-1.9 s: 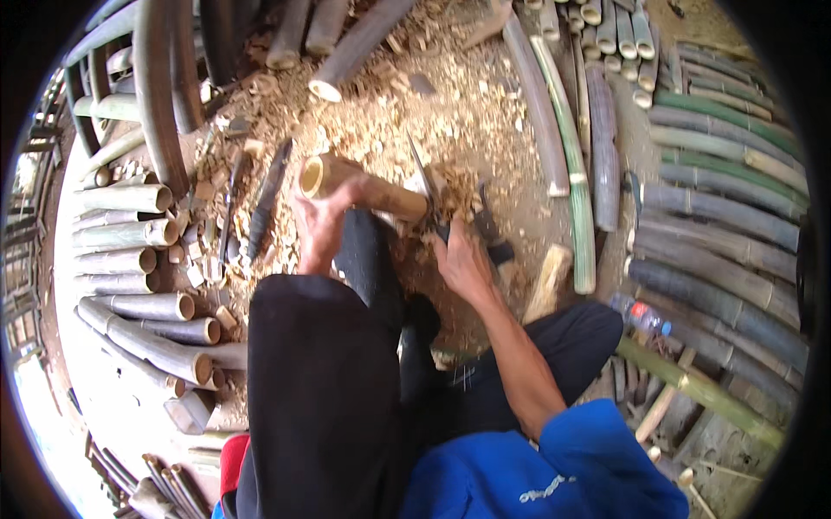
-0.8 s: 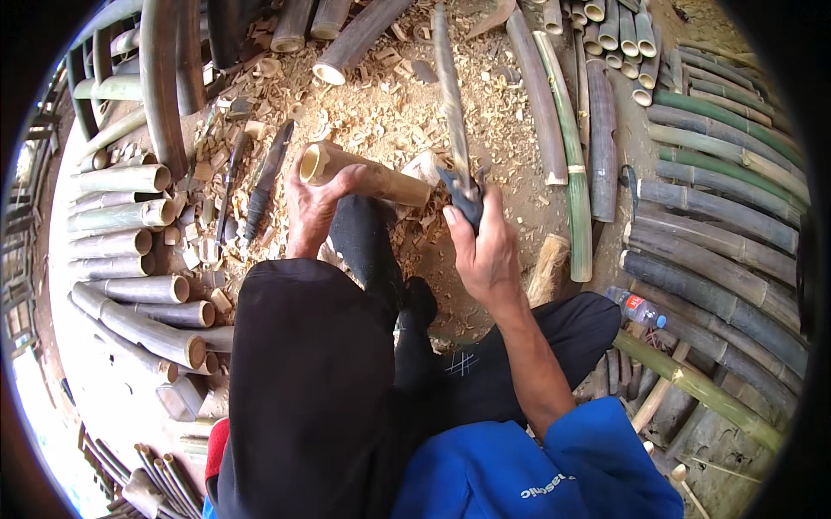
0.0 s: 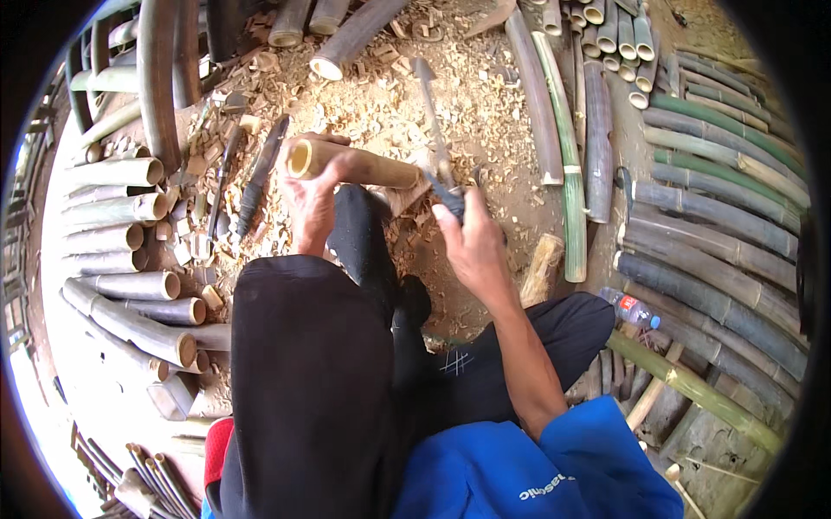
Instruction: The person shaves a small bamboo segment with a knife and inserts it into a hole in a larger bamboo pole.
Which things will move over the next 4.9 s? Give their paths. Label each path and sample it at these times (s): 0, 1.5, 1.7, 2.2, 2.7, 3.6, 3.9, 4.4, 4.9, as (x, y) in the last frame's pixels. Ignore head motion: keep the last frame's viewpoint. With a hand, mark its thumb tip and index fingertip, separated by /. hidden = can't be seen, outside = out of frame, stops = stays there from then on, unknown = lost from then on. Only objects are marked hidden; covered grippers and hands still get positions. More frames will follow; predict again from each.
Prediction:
short tan bamboo segment: (357, 166) (365, 142) (382, 143) (369, 151) (385, 148) (397, 161) (385, 185) (393, 142) (369, 210)
curved machete with black grip: (438, 143) (498, 71) (440, 161) (437, 160) (434, 166) (454, 169) (481, 126) (478, 160) (487, 182)
left hand: (350, 147)/(331, 132) (349, 134)/(339, 109) (368, 142)/(353, 112) (361, 130)/(341, 115) (378, 146)/(353, 106) (376, 173)/(361, 132) (349, 226)/(345, 172) (414, 171)/(380, 114) (344, 252)/(329, 195)
right hand: (441, 204)/(460, 199) (473, 173)/(484, 164) (445, 203)/(464, 200) (447, 216)/(466, 206) (446, 214)/(465, 209) (461, 208)/(479, 207) (470, 212)/(487, 207) (460, 226)/(471, 225) (479, 258)/(486, 251)

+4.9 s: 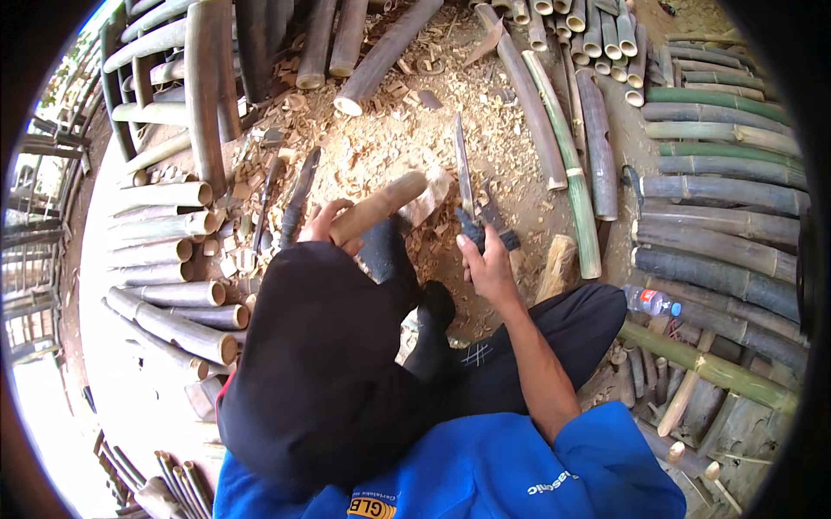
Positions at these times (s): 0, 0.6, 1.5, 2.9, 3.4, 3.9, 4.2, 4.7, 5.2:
short tan bamboo segment: (378, 206) (445, 209) (424, 211) (434, 213) (408, 207) (430, 218) (448, 218) (451, 214) (440, 209)
curved machete with black grip: (464, 182) (456, 191) (442, 230) (468, 207) (473, 236) (437, 206) (457, 205) (464, 217) (448, 217)
left hand: (362, 237)/(350, 197) (419, 234)/(406, 203) (407, 235)/(393, 199) (401, 244)/(408, 210) (387, 210)/(363, 182) (412, 236)/(390, 199) (430, 243)/(416, 207) (430, 242)/(415, 210) (429, 231)/(407, 203)
right hand: (463, 238)/(472, 236) (462, 256)/(475, 241) (451, 251)/(462, 238) (466, 236)/(474, 226) (474, 285)/(482, 284) (456, 262)/(471, 250) (462, 253)/(477, 243) (462, 247)/(477, 236) (445, 244)/(461, 238)

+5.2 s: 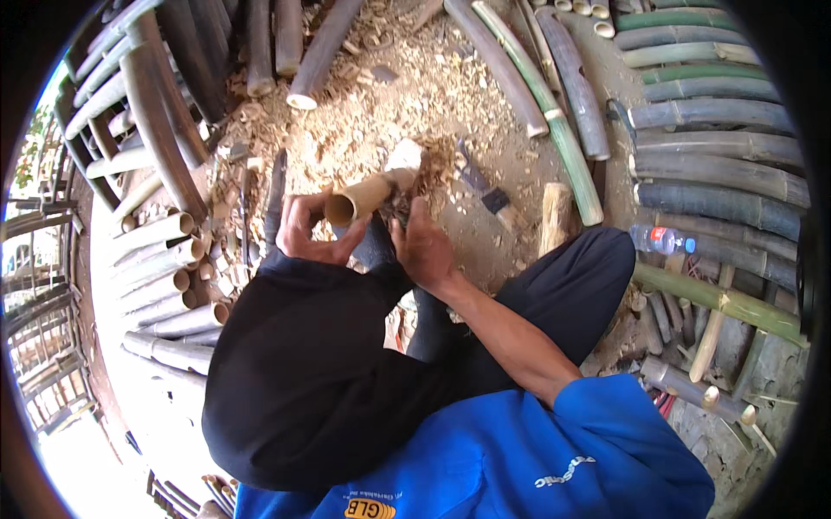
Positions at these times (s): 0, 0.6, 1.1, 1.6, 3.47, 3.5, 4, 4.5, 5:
short tan bamboo segment: (369, 195) (373, 191) (377, 208) (377, 215) (366, 203) (363, 199) (367, 198) (371, 192) (344, 183)
curved machete with black grip: (393, 197) (384, 203) (413, 210) (409, 208) (383, 211) (373, 209) (372, 177) (379, 203) (436, 164)
left hand: (363, 222)/(330, 198) (362, 231)/(338, 190) (357, 240)/(337, 197) (359, 223)/(334, 184) (369, 223)/(336, 197) (370, 219)/(333, 194) (371, 220)/(335, 200) (366, 224)/(342, 192) (316, 230)/(283, 215)
right hand: (397, 227)/(414, 217) (408, 244)/(425, 225) (408, 232)/(425, 215) (398, 224)/(412, 212) (400, 230)/(416, 215) (394, 228)/(409, 212) (391, 230)/(407, 211) (404, 235)/(418, 213) (452, 230)/(463, 214)

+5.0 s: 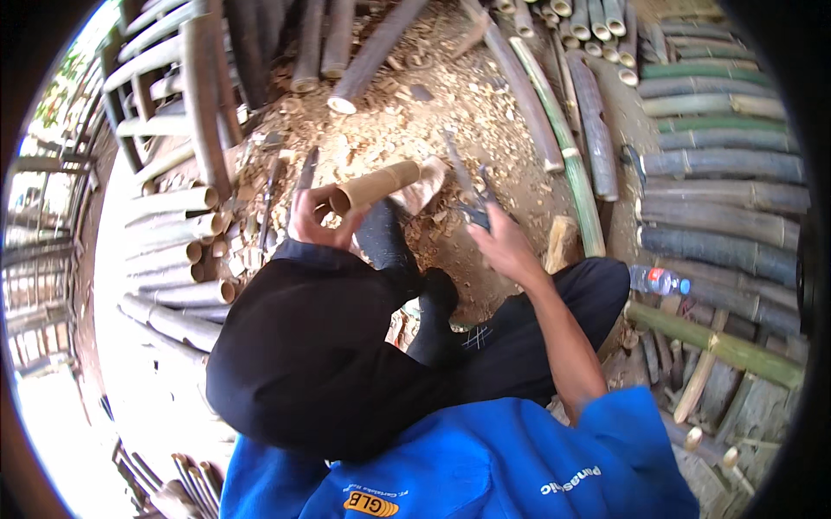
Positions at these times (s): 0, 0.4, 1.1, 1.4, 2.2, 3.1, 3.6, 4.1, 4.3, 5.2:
short tan bamboo segment: (374, 186) (281, 191) (287, 196) stops
curved machete with black grip: (464, 179) (593, 239) (561, 239) (532, 180) (520, 178) (520, 178) (520, 178) (520, 178) (520, 178) (515, 172)
notched wooden block: (415, 192) (415, 192) (393, 215) (404, 126) (404, 126) (404, 126) (412, 125) (432, 131) (416, 137) (416, 137)
dark brown bamboo pole: (373, 52) (373, 52) (373, 52) (373, 52) (374, 28) (314, 12) (273, 60) stops
green bamboo pole: (565, 140) (565, 140) (565, 140) (565, 140) (565, 140) (558, 134) (563, 134) (421, 154) (394, 167) (421, 161)
left hand: (362, 207)/(335, 189) (267, 304)/(270, 301) (352, 275)/(325, 239) (365, 240)/(350, 209) (356, 75)/(328, 60) (318, 43)/(303, 43) (381, 138)/(371, 106) (367, 134)/(371, 101) (385, 149)/(369, 138) (428, 174)/(420, 167)
right hand: (476, 228)/(486, 219) (582, 374)/(589, 358) (554, 311)/(570, 300) (520, 197)/(537, 185) (483, 211)/(500, 199) (549, 115)/(559, 109) (553, 123)/(554, 120) (420, 144)/(418, 143) (406, 176)/(418, 166) (511, 195)/(522, 192)

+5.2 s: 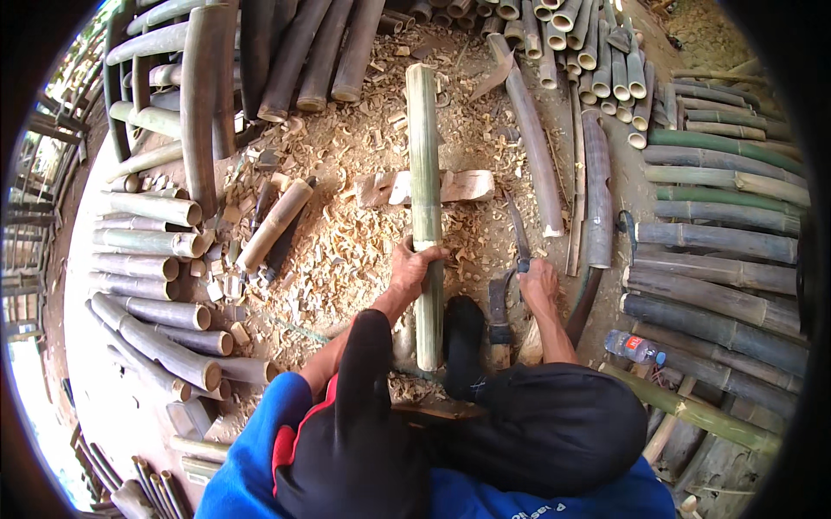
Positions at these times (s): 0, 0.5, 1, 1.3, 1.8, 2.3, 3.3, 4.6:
short tan bamboo segment: (274, 226) (274, 226) (274, 226) (274, 226) (274, 226) (303, 217) (397, 229) (453, 242)
curved machete with black grip: (519, 236) (508, 246) (503, 229) stops
straight knife with black handle: (286, 240) (286, 240) (286, 240) (298, 233) (423, 250) (527, 253) (454, 267) (526, 241)
left hand: (444, 250)/(434, 238) (431, 278)/(410, 254) (272, 254)/(254, 232) (276, 262)/(265, 246) (307, 239)/(287, 215) (299, 273)/(300, 245) (367, 210)/(392, 199) (478, 257)/(467, 222)
right hand: (520, 274)/(531, 271) (519, 286)/(533, 278) (489, 256)/(498, 250) (407, 237)/(414, 227) (407, 267)/(398, 253) (525, 280)/(507, 281) (416, 272)/(413, 268) (475, 259)/(480, 242)

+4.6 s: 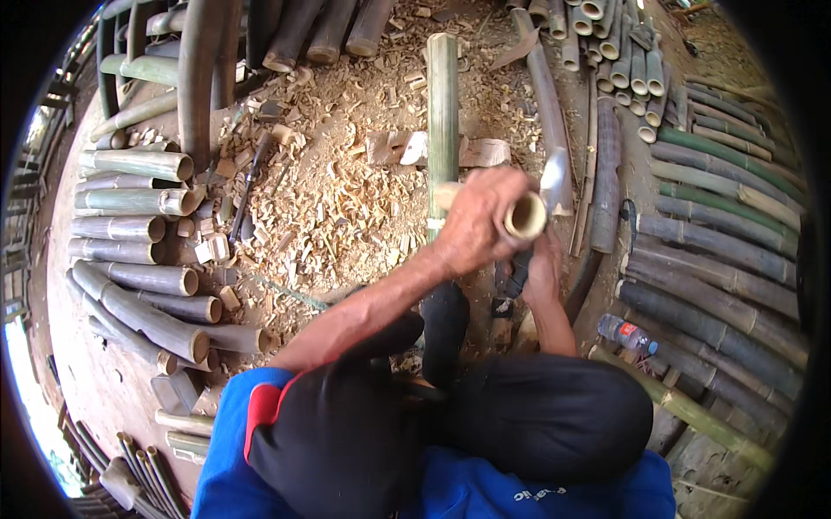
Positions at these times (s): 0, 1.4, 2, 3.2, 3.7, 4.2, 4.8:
short tan bamboo segment: (493, 208) (454, 174) (326, 136) stops
straight knife with black handle: (541, 214) hidden (540, 203) (415, 158) (414, 161) (413, 157) (414, 154)
frayed wooden club: (527, 333) (527, 333) (527, 333) (543, 221) (540, 129) (593, 69) (472, 66)
left hand: (534, 227)/(529, 188) (486, 198)/(490, 165) (469, 202)/(448, 151) (408, 165)/(383, 163) (398, 166)/(379, 160) (396, 165)/(371, 163) (403, 163)/(374, 161)
right hand: (514, 228)/(517, 211) (499, 199)/(498, 186) (531, 198)/(528, 188) (549, 249)/(538, 226) (544, 186)/(561, 128) (555, 88)/(572, 36) (514, 137)/(520, 102)

